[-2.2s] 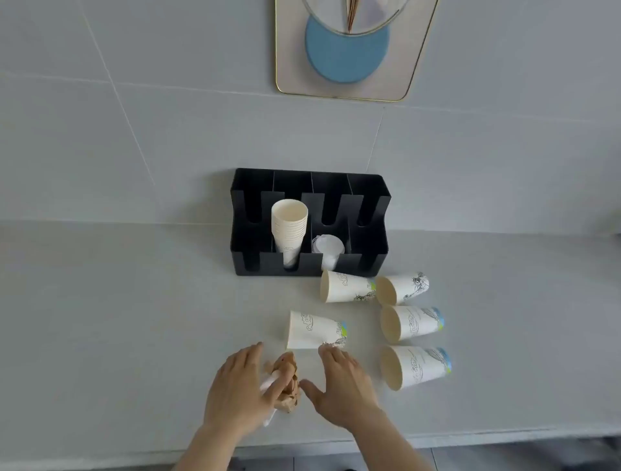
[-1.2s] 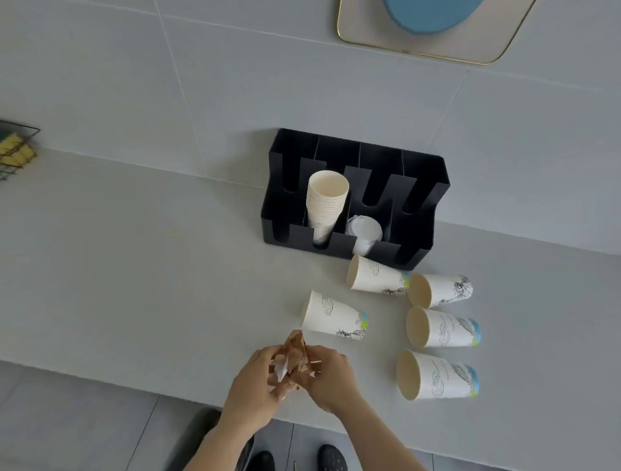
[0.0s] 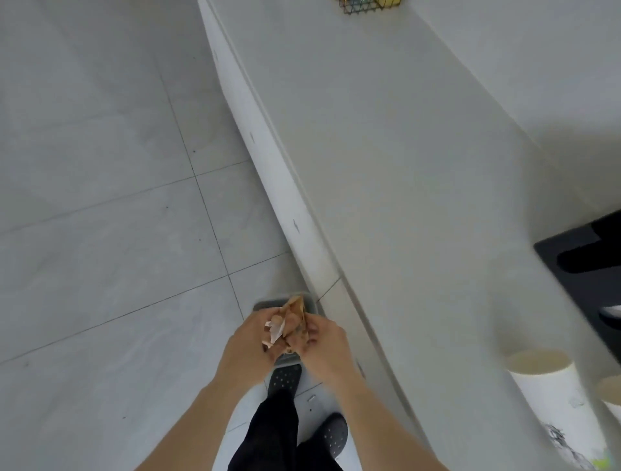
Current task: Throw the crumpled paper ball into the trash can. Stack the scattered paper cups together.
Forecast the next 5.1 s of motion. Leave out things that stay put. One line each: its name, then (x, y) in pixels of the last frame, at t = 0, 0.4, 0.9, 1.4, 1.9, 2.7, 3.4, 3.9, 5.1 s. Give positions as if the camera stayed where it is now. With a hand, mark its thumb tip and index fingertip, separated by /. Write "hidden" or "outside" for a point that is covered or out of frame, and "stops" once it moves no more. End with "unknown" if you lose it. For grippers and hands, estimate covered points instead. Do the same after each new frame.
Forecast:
white printed paper cup: (560, 408) (560, 408) (560, 408) (560, 408) (560, 408) (560, 408) (590, 371) (609, 385) (612, 407)
white printed paper cup: (611, 396) (611, 396) (611, 396) (611, 396) (611, 396) (611, 396) (596, 413) (581, 414) (573, 390)
left hand: (291, 341)/(288, 313) (280, 343)/(276, 322) (262, 342)/(250, 312) (278, 305)/(269, 259) (429, 285)/(433, 225) (599, 439)/outside (612, 384)/outside outside outside
right hand: (290, 332)/(290, 330) (283, 338)/(284, 336) (288, 340)/(304, 315) (297, 315)/(314, 278) (465, 314)/(508, 281) outside outside outside outside

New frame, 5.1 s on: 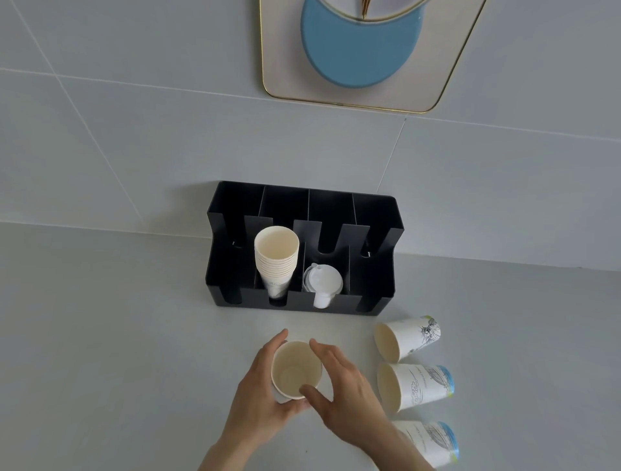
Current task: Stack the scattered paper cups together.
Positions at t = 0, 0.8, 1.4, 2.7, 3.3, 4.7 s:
white printed paper cup: (294, 378) (328, 378) (331, 382) stops
white printed paper cup: (296, 369) (328, 372) (330, 377) hidden hidden hidden
white printed paper cup: (415, 386) (420, 387) (371, 335) (331, 371) (327, 375) hidden
white printed paper cup: (423, 445) (423, 445) (423, 445) (399, 447) (357, 365) (342, 373)
white printed paper cup: (408, 337) (408, 337) (408, 337) (408, 337) (408, 337) (401, 359)
left hand: (317, 406)/(286, 334) (346, 408)/(328, 342) (350, 411)/(330, 345) (348, 409)/(329, 344) (353, 409)/(327, 341) (355, 410)/(330, 342)
right hand: (300, 385)/(310, 336) (414, 406)/(387, 360) (373, 370)/(404, 307) outside/(386, 403) (341, 393)/(369, 325) (434, 342)/(429, 331)

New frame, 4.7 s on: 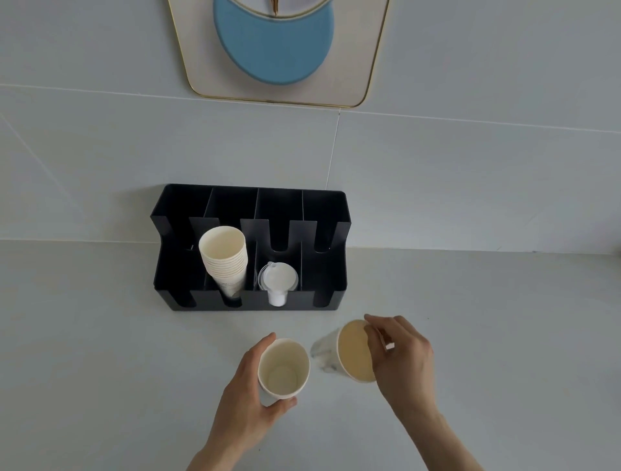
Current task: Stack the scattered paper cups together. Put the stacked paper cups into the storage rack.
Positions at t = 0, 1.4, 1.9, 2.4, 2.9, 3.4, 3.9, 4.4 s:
white printed paper cup: (281, 378) (282, 376) (281, 380) (250, 297) (213, 226) (213, 240) hidden hidden
white printed paper cup: (347, 351) (272, 367) (266, 371) (217, 260) (176, 161) (175, 185) (183, 208) (186, 210)
left hand: (298, 404)/(273, 338) (289, 404)/(262, 338) (257, 373)/(256, 359) (222, 258)/(221, 256) (177, 165)/(176, 166) (184, 199)/(184, 199) (195, 230)/(195, 221) (195, 229)/(194, 223)
right hand: (373, 331)/(367, 321) (296, 355)/(299, 341) (304, 361)/(296, 351) (283, 262)/(268, 254) (244, 173)/(237, 167) (242, 207)/(235, 201) (246, 232)/(238, 226) (243, 229)/(243, 236)

